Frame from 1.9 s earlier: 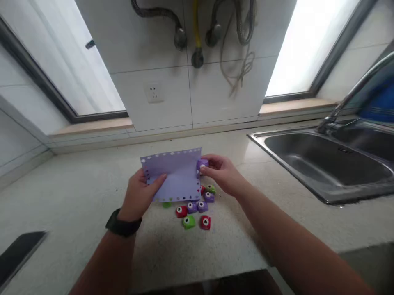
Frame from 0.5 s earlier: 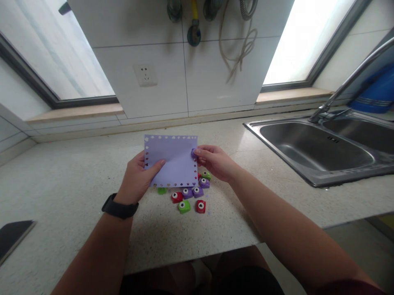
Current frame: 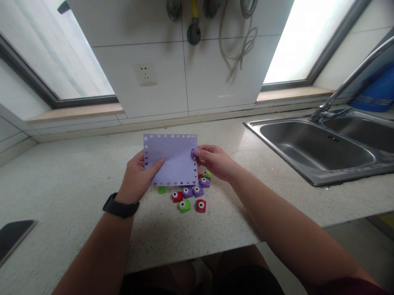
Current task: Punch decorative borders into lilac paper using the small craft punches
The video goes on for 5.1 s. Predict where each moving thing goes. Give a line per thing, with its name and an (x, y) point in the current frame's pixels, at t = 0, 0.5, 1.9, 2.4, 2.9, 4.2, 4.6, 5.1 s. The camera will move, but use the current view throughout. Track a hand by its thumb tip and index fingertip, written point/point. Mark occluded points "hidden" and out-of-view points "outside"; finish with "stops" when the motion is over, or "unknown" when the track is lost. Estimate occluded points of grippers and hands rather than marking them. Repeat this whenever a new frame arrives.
lilac paper sheet with punched border: (171, 160) (171, 159) (172, 159) (168, 159) (161, 166) (166, 154) (162, 152) (157, 150)
purple craft punch: (194, 153) (194, 153) (201, 158) (199, 165) (197, 171) (198, 150) (196, 154) (192, 165)
left hand: (165, 160)/(161, 150) (166, 160)/(161, 151) (166, 164)/(162, 154) (165, 165)/(161, 158) (165, 167)/(163, 164) (159, 156)/(154, 148) (155, 153)/(150, 146) (152, 153)/(147, 145)
right hand: (193, 152)/(194, 155) (193, 152)/(193, 156) (194, 167)/(202, 155) (194, 174)/(200, 165) (195, 176)/(197, 169) (198, 147)/(199, 146) (198, 149)/(196, 153) (192, 159)/(191, 162)

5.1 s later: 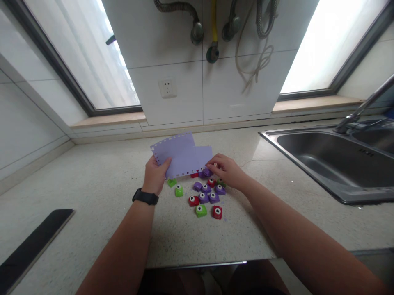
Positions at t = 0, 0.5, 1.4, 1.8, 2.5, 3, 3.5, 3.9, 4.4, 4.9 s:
lilac paper sheet with punched border: (176, 156) (175, 156) (164, 152) (161, 150) (169, 154) (171, 156) (182, 161) (192, 166) (190, 164) (191, 168)
green craft punch: (172, 182) (172, 182) (172, 182) (172, 182) (179, 179) (197, 154) (219, 149) (221, 151) (216, 154) (216, 156)
left hand: (172, 158)/(167, 151) (171, 158)/(167, 151) (162, 155)/(156, 150) (159, 155)/(154, 148) (161, 156)/(159, 148) (163, 157)/(162, 150) (176, 159)/(173, 153) (186, 164)/(183, 158) (183, 162)/(181, 159) (186, 163)/(182, 161)
right hand: (209, 166)/(207, 169) (203, 177)/(202, 178) (204, 174)/(199, 173) (187, 176)/(182, 174) (184, 180)/(176, 180) (195, 158)/(198, 154) (218, 151)/(216, 147) (222, 153)/(219, 148) (216, 154)/(215, 154) (215, 155)/(214, 155)

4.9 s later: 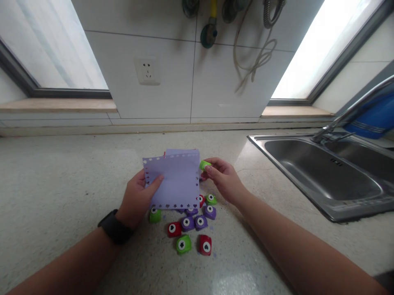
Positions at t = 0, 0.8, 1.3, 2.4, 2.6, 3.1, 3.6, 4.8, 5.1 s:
green craft punch: (205, 166) (205, 168) (204, 170) (201, 171) (201, 171) (201, 172) (200, 172) (203, 172) (204, 173)
right hand: (205, 167)/(203, 164) (201, 173)/(205, 164) (200, 176)/(202, 167) (203, 170)/(201, 171) (203, 170)/(201, 171) (201, 171)/(201, 172) (201, 172)/(200, 172) (202, 175)/(201, 168) (203, 178)/(202, 171)

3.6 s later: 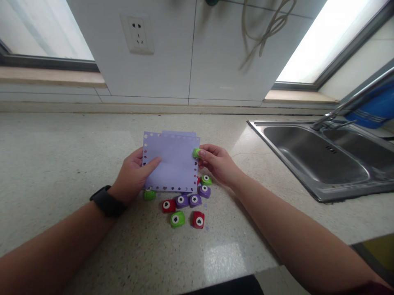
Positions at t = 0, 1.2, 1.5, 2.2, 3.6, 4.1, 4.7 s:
lilac paper sheet with punched border: (171, 163) (171, 164) (172, 164) (175, 169) stops
green craft punch: (196, 152) (199, 152) (201, 154) (208, 156) (204, 154) (205, 154) (208, 154)
left hand: (163, 158)/(161, 149) (165, 159)/(161, 151) (164, 160)/(161, 152) (165, 164)/(161, 158) stops
right hand: (198, 152)/(197, 153) (198, 155)/(197, 149) (199, 158)/(198, 151) (202, 165)/(205, 153) (201, 155)/(201, 155) (201, 156)/(202, 156) (201, 166)/(205, 153)

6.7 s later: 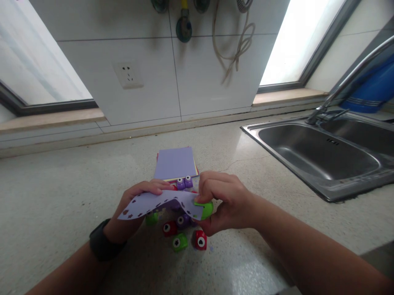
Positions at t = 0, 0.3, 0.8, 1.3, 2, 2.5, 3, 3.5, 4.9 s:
lilac paper sheet with punched border: (163, 202) (164, 201) (170, 187) (168, 182) (154, 173) (160, 175) (161, 171) (163, 170) (161, 166)
green craft punch: (205, 210) (204, 208) (200, 181) (202, 162) hidden hidden (198, 190) stops
left hand: (159, 197)/(160, 195) (161, 198)/(160, 194) (162, 185)/(162, 181) (158, 179)/(157, 173) (148, 174)/(146, 166) (153, 178)/(152, 169) (153, 173)/(153, 167) (156, 175)/(156, 165) (152, 168)/(151, 161)
right hand: (197, 218)/(207, 208) (196, 217)/(206, 208) (194, 195)/(198, 178) (199, 162)/(199, 161) (201, 182)/(202, 183) (196, 184)/(201, 189) (200, 180)/(202, 181) (199, 180)/(206, 185) (198, 229)/(192, 219)

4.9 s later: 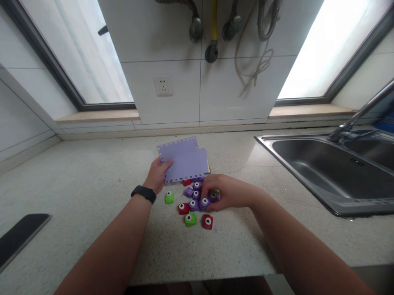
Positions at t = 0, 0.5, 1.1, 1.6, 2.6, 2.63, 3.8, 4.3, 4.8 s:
lilac paper sheet with punched border: (181, 160) (176, 157) (174, 157) (175, 157) (179, 161) (180, 162) (188, 166) stops
purple craft punch: hidden (201, 176) (201, 176) (201, 177) (217, 160) (218, 161) (216, 155) stops
purple craft punch: (205, 203) (206, 194) (205, 205) stops
left hand: (175, 160)/(173, 155) (171, 158)/(169, 153) (169, 157)/(167, 152) (170, 158)/(168, 153) (174, 160)/(173, 155) (174, 160)/(174, 156) (182, 164)/(179, 159) stops
right hand: (208, 210)/(204, 202) (207, 199)/(205, 191) (208, 170)/(207, 167) (202, 174)/(202, 175) (219, 154)/(218, 155) (220, 154)/(219, 154) (214, 158)/(215, 151) (215, 158)/(216, 151) (217, 156)/(217, 150)

